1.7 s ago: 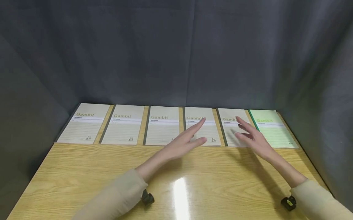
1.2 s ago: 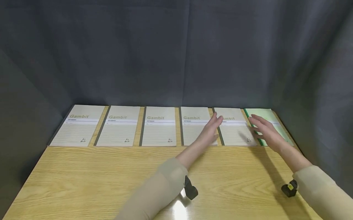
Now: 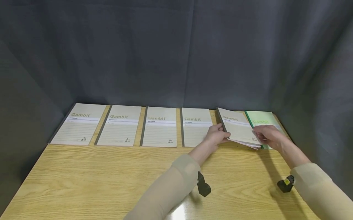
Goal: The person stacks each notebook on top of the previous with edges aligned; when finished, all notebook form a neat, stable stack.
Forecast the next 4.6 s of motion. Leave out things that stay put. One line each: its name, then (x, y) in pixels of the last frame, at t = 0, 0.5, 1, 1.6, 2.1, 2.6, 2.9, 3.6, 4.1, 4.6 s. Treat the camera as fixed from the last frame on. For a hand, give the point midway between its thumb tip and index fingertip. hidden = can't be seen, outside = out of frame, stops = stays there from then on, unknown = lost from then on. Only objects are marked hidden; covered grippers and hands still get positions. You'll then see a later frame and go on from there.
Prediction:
beige Gambit notebook: (239, 127) (237, 123) (213, 121) (200, 126) stops
left hand: (225, 127) (221, 125) (197, 121) (184, 129) (183, 127) (183, 127) (184, 127) (185, 123) (221, 119) (246, 123)
right hand: (248, 130) (247, 125) (225, 120) (212, 124) (211, 125) (211, 125) (211, 125) (213, 123) (253, 118) (275, 124)

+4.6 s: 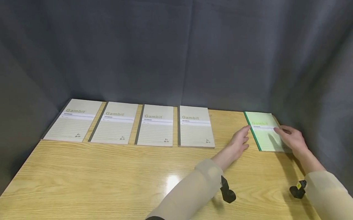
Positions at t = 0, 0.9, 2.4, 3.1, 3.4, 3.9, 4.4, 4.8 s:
green Gambit notebook: (266, 131) (266, 132) (210, 122) (196, 124) stops
left hand: (245, 125) (250, 128) (192, 120) (182, 125) (181, 125) (181, 127) (180, 127) (165, 111)
right hand: (274, 126) (279, 133) (222, 124) (209, 125) (209, 125) (208, 127) (209, 126) (209, 114)

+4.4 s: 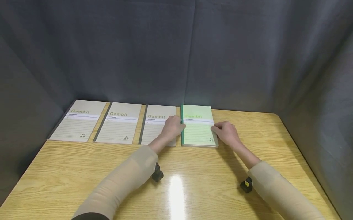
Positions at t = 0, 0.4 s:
left hand: (183, 126) (168, 111)
right hand: (212, 125) (212, 114)

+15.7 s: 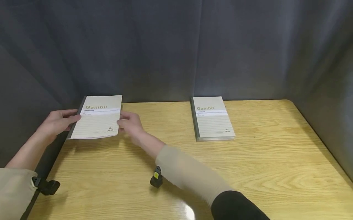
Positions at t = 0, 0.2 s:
beige Gambit notebook: (97, 117) (121, 113)
left hand: (86, 113) (105, 111)
right hand: (121, 117) (139, 111)

